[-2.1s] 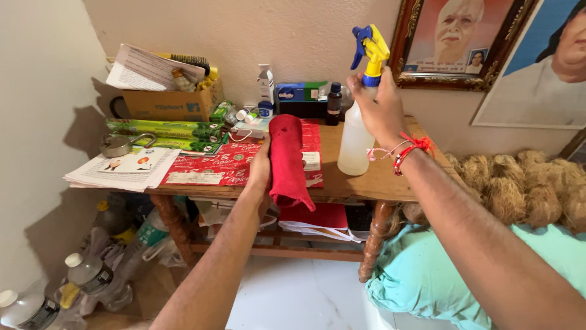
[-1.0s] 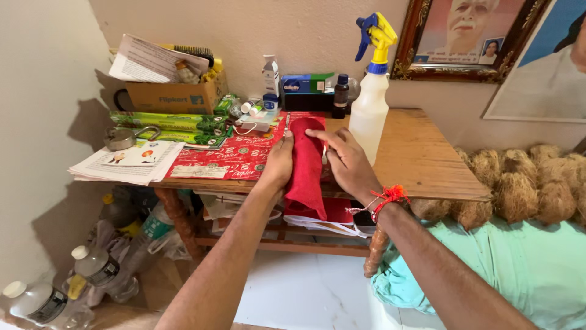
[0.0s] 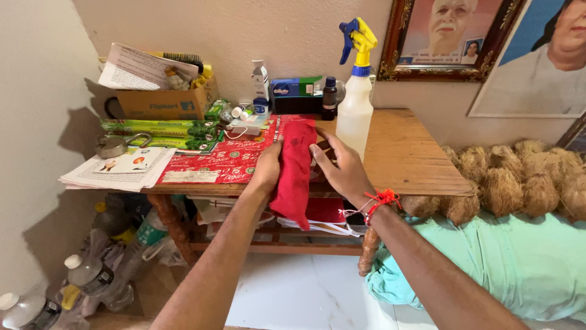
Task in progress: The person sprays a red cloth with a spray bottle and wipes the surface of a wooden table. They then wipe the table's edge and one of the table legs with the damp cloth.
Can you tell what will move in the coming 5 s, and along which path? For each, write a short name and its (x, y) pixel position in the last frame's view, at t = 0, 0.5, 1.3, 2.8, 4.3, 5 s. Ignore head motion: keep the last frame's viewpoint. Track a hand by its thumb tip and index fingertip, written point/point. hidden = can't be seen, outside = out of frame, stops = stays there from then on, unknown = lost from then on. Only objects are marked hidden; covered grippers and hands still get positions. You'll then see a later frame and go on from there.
red cloth: (295, 171) (353, 194) (454, 210) (435, 178) (473, 193) (443, 208)
left hand: (280, 142)/(300, 143) (331, 156)/(334, 147) (351, 177)/(362, 162) (345, 178)/(355, 163) (345, 174)/(352, 174) (343, 175)/(350, 175)
right hand: (313, 147)/(318, 130) (367, 160)/(353, 151) (434, 190)/(434, 180) (436, 191)/(439, 170) (474, 204)/(470, 177) (435, 214)/(451, 193)

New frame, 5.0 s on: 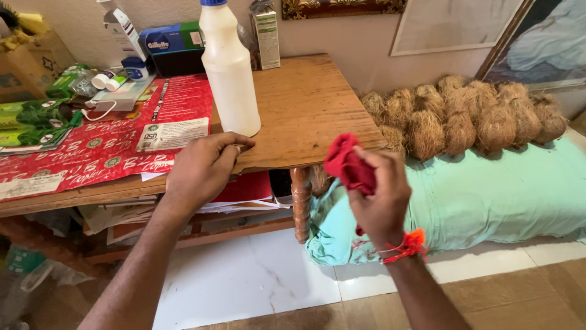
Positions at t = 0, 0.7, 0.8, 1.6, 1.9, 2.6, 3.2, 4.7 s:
red cloth: (351, 167) (334, 167) (306, 175) (360, 189) (344, 175) (336, 170) (243, 159) (271, 154)
left hand: (234, 146)/(248, 144) (237, 153)/(241, 149) (237, 154)/(239, 149) (228, 154)/(236, 152) (232, 153)/(235, 150) (234, 157)/(238, 150) (238, 158)/(231, 164) (231, 181)/(233, 170)
right hand: (345, 174)/(356, 149) (332, 172)/(348, 151) (314, 187)/(321, 163) (350, 191)/(378, 176) (338, 177)/(360, 163) (326, 172)/(343, 143) (249, 168)/(252, 145) (268, 159)/(271, 136)

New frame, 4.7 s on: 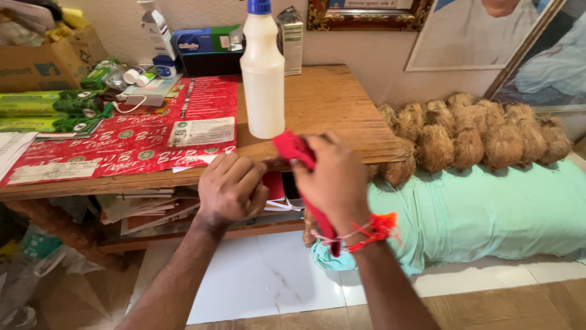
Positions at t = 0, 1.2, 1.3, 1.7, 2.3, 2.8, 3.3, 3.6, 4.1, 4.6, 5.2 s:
red cloth: (298, 156) (381, 138) (386, 124) (369, 148) (370, 123) (365, 109) (351, 134) (376, 125) (378, 143) (448, 185) (354, 146)
right hand: (295, 160)/(299, 139) (384, 142)/(383, 127) (390, 128)/(392, 116) (369, 150)/(357, 130) (365, 130)/(366, 107) (369, 114)/(373, 93) (359, 141)/(360, 120) (382, 132)/(384, 111) (390, 151)/(390, 132) (424, 142)/(404, 143) (352, 149)/(349, 127)

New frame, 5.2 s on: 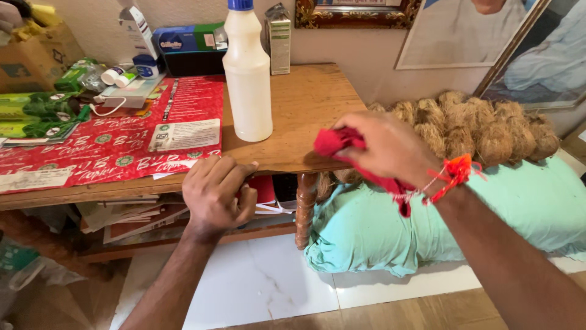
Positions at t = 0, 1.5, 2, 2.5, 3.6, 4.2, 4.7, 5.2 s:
red cloth: (344, 148) (364, 135) (338, 151) (340, 149) (345, 144) (348, 141) (344, 138) (344, 135)
left hand: (245, 185)/(252, 167) (245, 185)/(251, 168) (244, 185)/(250, 168) (243, 186)/(249, 166) (246, 188)/(253, 166) (250, 175)/(249, 170) (247, 149)/(233, 137) (266, 60)/(212, 38)
right hand: (343, 150)/(339, 128) (369, 142)/(371, 127) (347, 161)/(347, 140) (352, 158)/(353, 142) (370, 150)/(365, 142) (359, 150)/(365, 140) (364, 152)/(363, 137) (358, 159)/(364, 138)

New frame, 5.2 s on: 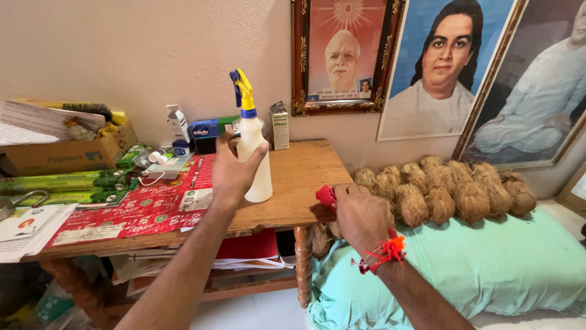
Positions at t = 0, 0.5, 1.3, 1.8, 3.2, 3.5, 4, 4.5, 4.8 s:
red cloth: (326, 196) (327, 197) (331, 201) (341, 266) (339, 275) (341, 276) (338, 281) stops
white spray bottle with yellow and blue trigger: (253, 148) (252, 155) (206, 204) (232, 296) (266, 296) (269, 300) (278, 298) (280, 297) (292, 307)
left hand: (265, 147)/(231, 134) (258, 152)/(252, 132) (215, 175)/(211, 179) (241, 282)/(247, 228) (277, 300)/(286, 271) (281, 305)/(290, 279) (289, 298)/(300, 274) (295, 298)/(301, 279) (303, 311)/(309, 284)
right hand: (339, 214)/(341, 197) (340, 215)/(342, 198) (341, 212)/(341, 197) (338, 231)/(326, 230) (333, 239)/(322, 241) (335, 240)/(324, 239) (332, 244)/(317, 243) (331, 247)/(317, 249) (334, 245)/(320, 243)

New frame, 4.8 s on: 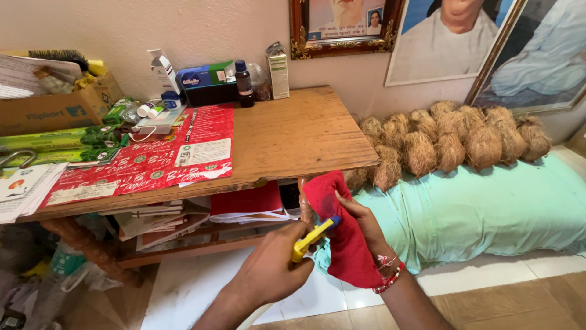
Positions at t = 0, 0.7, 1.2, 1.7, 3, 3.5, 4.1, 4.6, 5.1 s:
red cloth: (344, 231) (344, 236) (351, 227) (351, 226) (353, 220) (366, 236) (357, 241) (341, 230) (325, 197)
white spray bottle with yellow and blue trigger: (296, 257) (272, 234) (197, 207) (170, 143) (180, 119) (178, 115) (184, 125) stops
left hand: (307, 260)/(313, 234) (287, 234)/(282, 219) (206, 179)/(192, 118) (158, 91)/(168, 71) (178, 68)/(162, 52) (216, 164)/(168, 129) (253, 197)/(259, 173) (253, 192)/(261, 173) (257, 189)/(265, 173)
right hand: (339, 194)/(324, 193) (333, 200)/(317, 205) (346, 194)/(333, 205) (346, 192)/(331, 197) (349, 185)/(335, 189) (363, 202)/(351, 209) (356, 207)/(347, 216) (346, 206)/(334, 207) (338, 208)/(325, 187)

